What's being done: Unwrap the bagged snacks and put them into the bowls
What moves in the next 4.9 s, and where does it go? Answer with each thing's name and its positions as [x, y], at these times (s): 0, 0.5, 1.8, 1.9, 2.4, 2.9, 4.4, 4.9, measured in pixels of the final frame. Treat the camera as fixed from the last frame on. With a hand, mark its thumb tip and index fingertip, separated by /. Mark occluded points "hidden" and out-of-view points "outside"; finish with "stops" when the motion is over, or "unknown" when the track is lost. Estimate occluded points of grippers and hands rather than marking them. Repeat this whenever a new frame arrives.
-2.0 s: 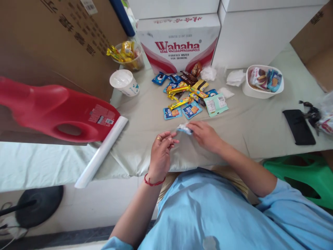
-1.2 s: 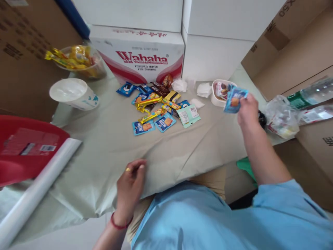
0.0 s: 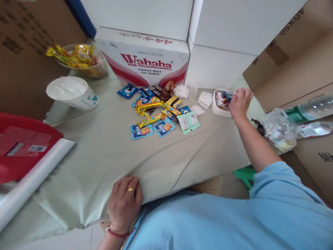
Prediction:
clear plastic wrap sheet: [198, 110] [198, 110] [182, 156] [186, 160] [178, 155] [170, 160] [178, 151] [167, 155]
left hand: [137, 183]/[141, 179] [137, 183]/[141, 180] [163, 176]/[162, 177] [167, 183]/[166, 184] [173, 169]/[172, 171] [153, 163]/[151, 161] [163, 155]/[160, 157] [140, 170]/[132, 165]
right hand: [235, 92]/[232, 92] [206, 108]/[203, 104] [192, 154]/[194, 149] [194, 153]/[196, 149] [189, 153]/[184, 149] [181, 157]/[182, 156] [189, 154]/[189, 156] [196, 164]/[197, 159]

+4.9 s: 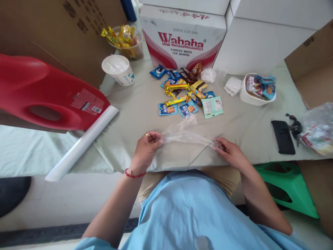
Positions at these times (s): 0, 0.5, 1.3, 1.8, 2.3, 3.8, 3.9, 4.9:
clear plastic wrap sheet: [187, 134] [190, 135] [188, 143] [188, 141] [190, 138] [194, 140] [194, 141] [190, 143]
left hand: [165, 140]/[158, 136] [167, 148]/[162, 127] [175, 135]/[166, 125] [164, 132]/[163, 134] [183, 129]/[179, 129] [166, 130]/[166, 130] [167, 134]/[166, 130] [166, 144]/[166, 124]
right hand: [215, 146]/[215, 143] [200, 125]/[199, 115] [196, 131]/[196, 134] [205, 123]/[204, 126] [203, 120]/[202, 123] [187, 173]/[183, 173] [191, 183]/[188, 185] [166, 185]/[159, 188]

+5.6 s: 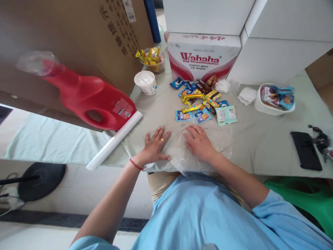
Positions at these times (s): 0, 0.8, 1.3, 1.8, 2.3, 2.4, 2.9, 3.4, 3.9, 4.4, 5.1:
stack of light blue snack packets: [202, 115] [202, 115] [200, 117] [198, 119] [185, 116] [184, 117] [204, 111] [204, 108] [208, 103] [203, 131] [193, 144]
left hand: [170, 157]/[169, 132] [179, 136]/[183, 134] [186, 150]/[183, 135] [187, 157]/[186, 140] [186, 150]/[187, 142] [187, 154]/[187, 141] [186, 154]/[187, 141] [185, 153]/[187, 141] [180, 153]/[185, 139] [187, 150]/[185, 137] [186, 150]/[184, 135]
right hand: [185, 144]/[182, 137] [171, 172]/[168, 164] [201, 116]/[196, 113] [196, 121]/[199, 120] [183, 117]/[182, 112] [183, 119]/[180, 110] [202, 107]/[203, 110] [202, 104]/[206, 103] [207, 109]/[205, 98] [201, 132]/[200, 124] [200, 149]/[191, 143]

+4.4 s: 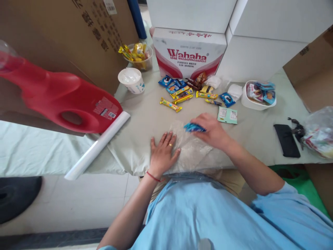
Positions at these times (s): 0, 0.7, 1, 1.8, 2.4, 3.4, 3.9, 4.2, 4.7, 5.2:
clear plastic wrap sheet: [197, 149] [195, 146] [195, 146] [190, 147] [189, 143] [194, 142] [180, 140] [185, 145] [185, 147] [190, 145]
stack of light blue snack packets: [194, 128] [185, 143] [186, 147] [190, 147] [190, 147] [192, 147] [183, 143] [186, 146] stops
left hand: [179, 149]/[177, 136] [178, 148]/[175, 134] [177, 149]/[176, 135] [157, 164]/[171, 154] [164, 142]/[163, 148] [185, 144]/[192, 139] [183, 141]/[177, 138] [158, 136]/[156, 134] [169, 143]/[166, 144] [191, 156]/[193, 144]
right hand: [192, 129]/[190, 121] [192, 147]/[183, 141] [191, 156]/[182, 148] [212, 170]/[204, 170] [210, 143]/[217, 152] [191, 126]/[190, 126] [186, 147]/[186, 149] [186, 153]/[180, 153] [185, 155]/[178, 154] [203, 151]/[198, 146]

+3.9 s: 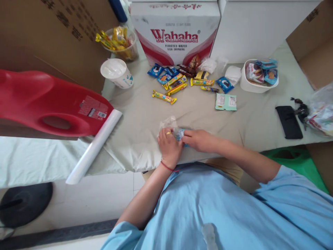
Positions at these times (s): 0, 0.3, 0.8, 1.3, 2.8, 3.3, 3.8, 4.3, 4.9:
clear plastic wrap sheet: [177, 133] [183, 138] [184, 139] [188, 137] [267, 83] [263, 77] [268, 76] stops
stack of light blue snack packets: [182, 136] [185, 139] [184, 139] [185, 137] [267, 83] [264, 77] [268, 74] stops
white paper cup: [117, 74] [117, 74] [117, 74] [117, 74] [117, 74] [117, 74] [117, 74] [120, 72] [188, 123]
crumpled white plastic wad: [113, 69] [113, 69] [113, 69] [113, 69] [113, 69] [113, 69] [113, 69] [113, 69] [187, 130]
left hand: [181, 134]/[175, 131] [154, 132]/[152, 129] [166, 137]/[163, 139] [191, 148]/[192, 136] [159, 155]/[162, 154] [159, 154]/[162, 154] [149, 140]/[153, 139] [127, 76]/[128, 77] [180, 134]/[190, 125]
right hand: [185, 140]/[185, 142] [185, 145]/[180, 146] [184, 147]/[177, 147] [203, 142]/[198, 137] [280, 82]/[282, 77] [274, 82]/[274, 78] [252, 95]/[247, 94] [243, 119]/[239, 119] [188, 121]/[183, 121]

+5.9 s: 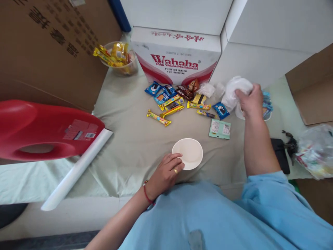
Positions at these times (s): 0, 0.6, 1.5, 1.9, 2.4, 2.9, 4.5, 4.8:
white paper cup: [187, 153] [196, 156] hidden hidden hidden hidden hidden hidden
crumpled white plastic wad: [205, 126] [227, 90] stops
clear plastic bowl: [120, 60] [120, 60] [120, 60] [120, 60] [121, 63] [150, 104] [165, 167] [216, 165]
bunch of yellow and red snacks: [114, 55] [114, 55] [114, 55] [114, 55] [115, 57] [147, 101] [174, 101] [174, 101]
left hand: [178, 167]/[186, 168] [185, 170]/[194, 172] [161, 154]/[164, 151] [133, 104]/[133, 101] [131, 79]/[124, 71] [148, 122]/[146, 122] [158, 151]/[160, 155] [200, 149]/[201, 154]

